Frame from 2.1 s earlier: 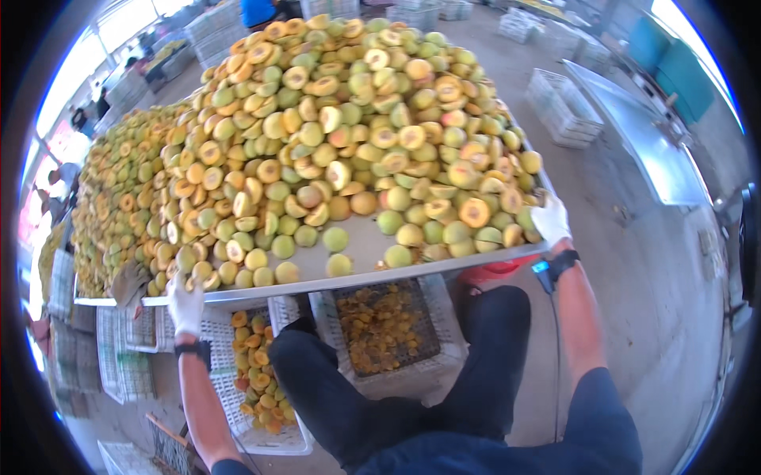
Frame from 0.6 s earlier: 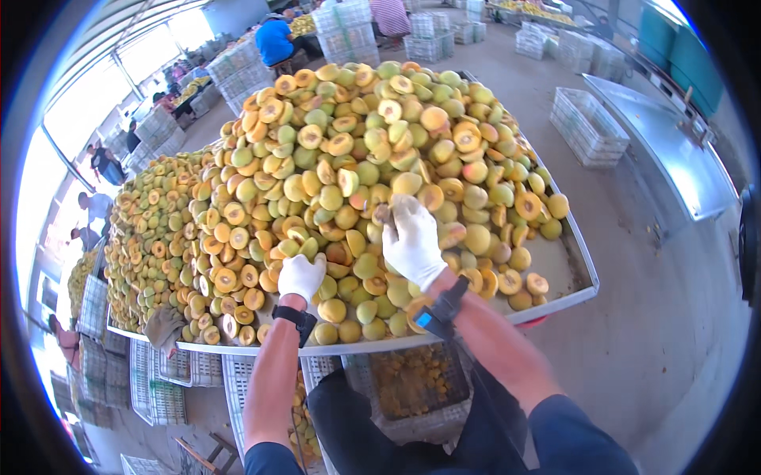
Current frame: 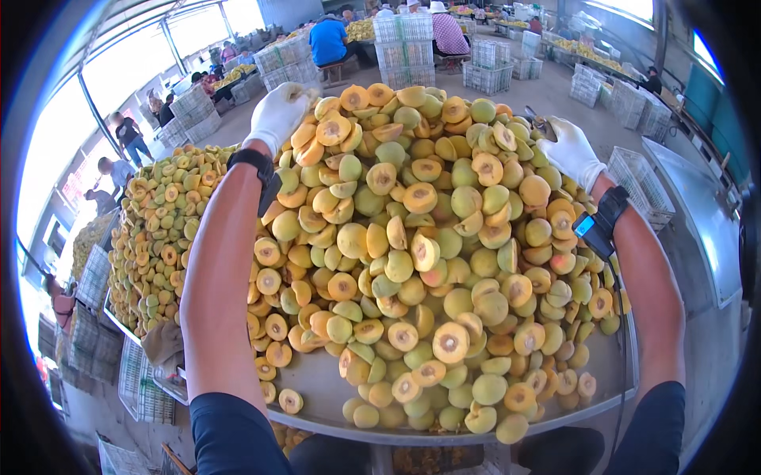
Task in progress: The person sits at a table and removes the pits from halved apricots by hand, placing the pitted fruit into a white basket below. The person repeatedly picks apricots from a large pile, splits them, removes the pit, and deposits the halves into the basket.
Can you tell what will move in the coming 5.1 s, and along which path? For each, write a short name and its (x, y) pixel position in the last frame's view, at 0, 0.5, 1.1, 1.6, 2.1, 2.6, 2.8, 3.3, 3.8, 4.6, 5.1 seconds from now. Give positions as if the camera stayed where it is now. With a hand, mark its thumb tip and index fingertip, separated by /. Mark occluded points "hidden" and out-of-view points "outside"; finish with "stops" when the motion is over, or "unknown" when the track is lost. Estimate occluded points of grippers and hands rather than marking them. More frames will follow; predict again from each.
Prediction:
pitting knife: (539, 123) (497, 98) (435, 172) (455, 141) (440, 104) (436, 126) (435, 138) (422, 187) (446, 245) (501, 331) (561, 412)
pile of apricot halves: (422, 249) (429, 248) (417, 248) (416, 248) (417, 244) (414, 249) (418, 262) (425, 277) (424, 253) stops
left hand: (313, 93)/(306, 93) (352, 112)/(357, 108) (372, 195)/(378, 178) (374, 150)/(369, 143) (395, 106)/(382, 90) (412, 156)/(415, 132) (401, 173)/(404, 158) (406, 221)/(408, 196) (387, 283)/(398, 243) (351, 355)/(343, 345) (493, 439)/(507, 419)
right hand: (541, 141)/(539, 123) (492, 109)/(487, 98) (437, 187)/(437, 171) (457, 160)/(451, 140) (443, 115)/(440, 104) (448, 141)/(446, 144) (433, 152)/(426, 143) (445, 204)/(424, 182) (469, 273)/(452, 244) (506, 345)/(503, 312) (544, 420)/(553, 409)

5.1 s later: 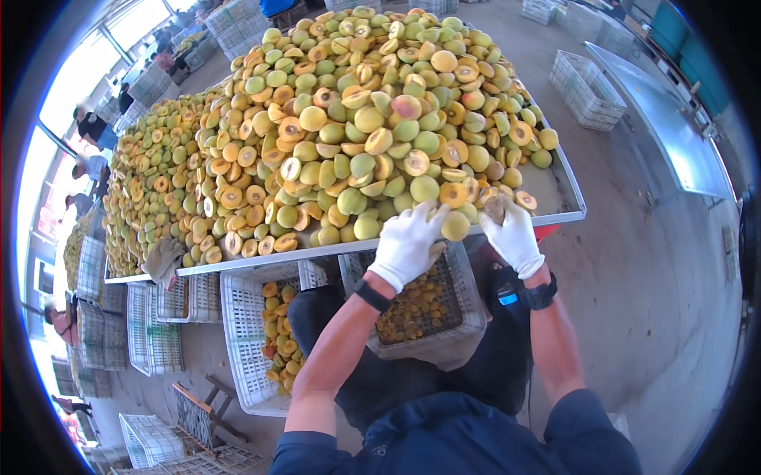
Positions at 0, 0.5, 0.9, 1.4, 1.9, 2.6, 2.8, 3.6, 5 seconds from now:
pitting knife: (493, 209) (464, 273) (411, 309) (405, 320) (400, 315) (397, 323) (393, 327) (405, 326) (412, 310)
orange apricot half: (455, 226) (412, 248) (391, 306) (392, 313) (388, 312) (391, 311) (387, 314) (398, 309) hidden
left hand: (436, 240)/(440, 212) (404, 241)/(421, 237) (367, 292)/(407, 291) (371, 307)/(400, 290) (369, 308)/(392, 292) (376, 292)/(396, 299) (368, 299)/(391, 302) (390, 290)/(409, 298) (426, 225)/(401, 226)
right hand: (478, 217)/(485, 208) (457, 293)/(458, 272) (427, 324)/(426, 312) (414, 331)/(416, 318) (409, 330)/(410, 317) (403, 338)/(407, 327) (400, 341)/(402, 330) (411, 347)/(409, 341) (422, 325)/(416, 309)

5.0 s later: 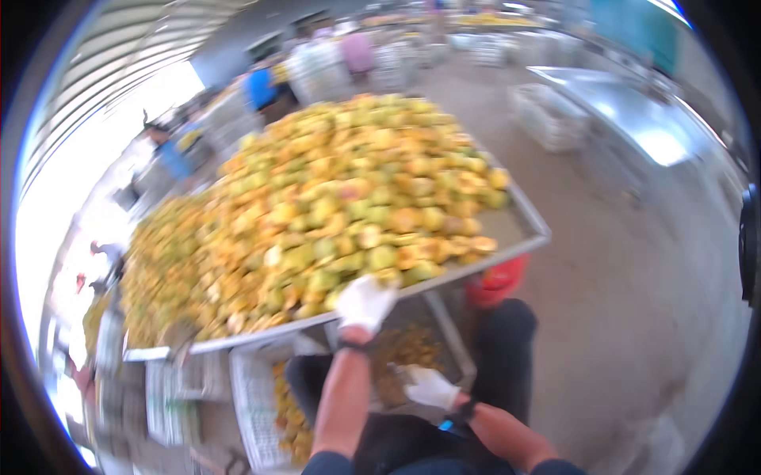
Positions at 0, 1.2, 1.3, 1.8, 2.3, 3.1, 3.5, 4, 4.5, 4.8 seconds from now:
pitting knife: (398, 372) (396, 373) (389, 377) (383, 381) (393, 380) (375, 391) (379, 383) stops
yellow apricot half: (386, 280) (369, 368) (370, 373) (368, 378) (377, 380) (367, 379) (371, 372) stops
left hand: (387, 291)/(369, 296) (353, 357)/(373, 348) (357, 362)/(376, 354) (352, 373)/(367, 361) (369, 365)/(383, 364) (349, 359)/(370, 367) (348, 357)/(372, 350) (367, 357)/(380, 360) (358, 360)/(376, 358) (363, 358)/(380, 364)
right hand: (409, 384)/(403, 371) (405, 387)/(404, 372) (397, 389)/(398, 376) (390, 391)/(390, 379) (401, 390)/(401, 380) (381, 406)/(377, 399) (382, 398)/(381, 397) (384, 402)/(385, 402) stops

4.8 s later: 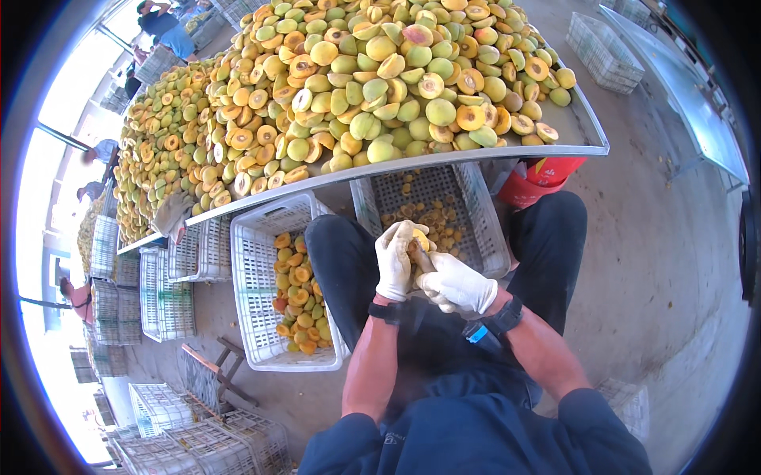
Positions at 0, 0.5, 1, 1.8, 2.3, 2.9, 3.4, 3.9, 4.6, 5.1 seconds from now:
pitting knife: (422, 258) (422, 258) (434, 242) (425, 232) (443, 238) (456, 247) (458, 252) (455, 247) (427, 243) (430, 245)
green apricot half: (380, 151) (380, 151) (380, 151) (380, 151) (380, 151) (380, 151) (376, 150) (383, 196) (406, 233) (414, 232)
left hand: (407, 221)/(424, 232) (405, 223)/(423, 230) (394, 211)/(419, 215) (288, 234)/(271, 224) (439, 227)/(427, 224) (438, 236)/(432, 230) (394, 152)/(367, 161) (377, 177)/(387, 184) (394, 236)/(409, 208) (411, 257)/(407, 207)
right hand: (422, 283)/(417, 280) (423, 280)/(424, 277) (438, 261)/(432, 261) (435, 244)/(426, 218) (446, 253)/(437, 232) (463, 266)/(458, 257) (462, 267)/(459, 262) (456, 257)/(452, 247) (431, 259)/(433, 242) (435, 263)/(436, 241)

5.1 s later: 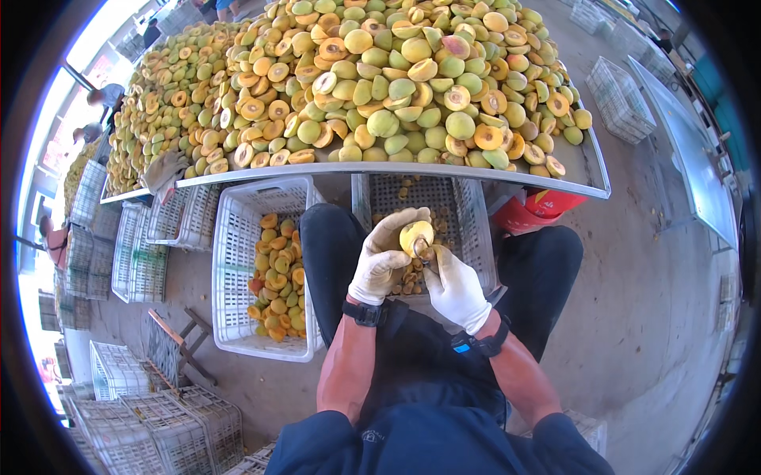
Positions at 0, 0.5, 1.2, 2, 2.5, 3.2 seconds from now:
pitting knife: (426, 253) (424, 256) (418, 258) (424, 255) (404, 270) (418, 270)
green apricot half: (416, 237) (409, 241) (410, 249) (415, 233) (408, 254) (418, 249)
left hand: (408, 261)/(412, 211) (386, 215)/(422, 220) (396, 220)/(426, 242) (417, 224)/(423, 221) (405, 236)/(416, 250) (414, 227)/(430, 239)
right hand: (427, 271)/(432, 250) (426, 272)/(431, 259) (425, 273)/(429, 263) (422, 265)/(426, 257) (405, 280)/(404, 272) (410, 280)/(416, 283)

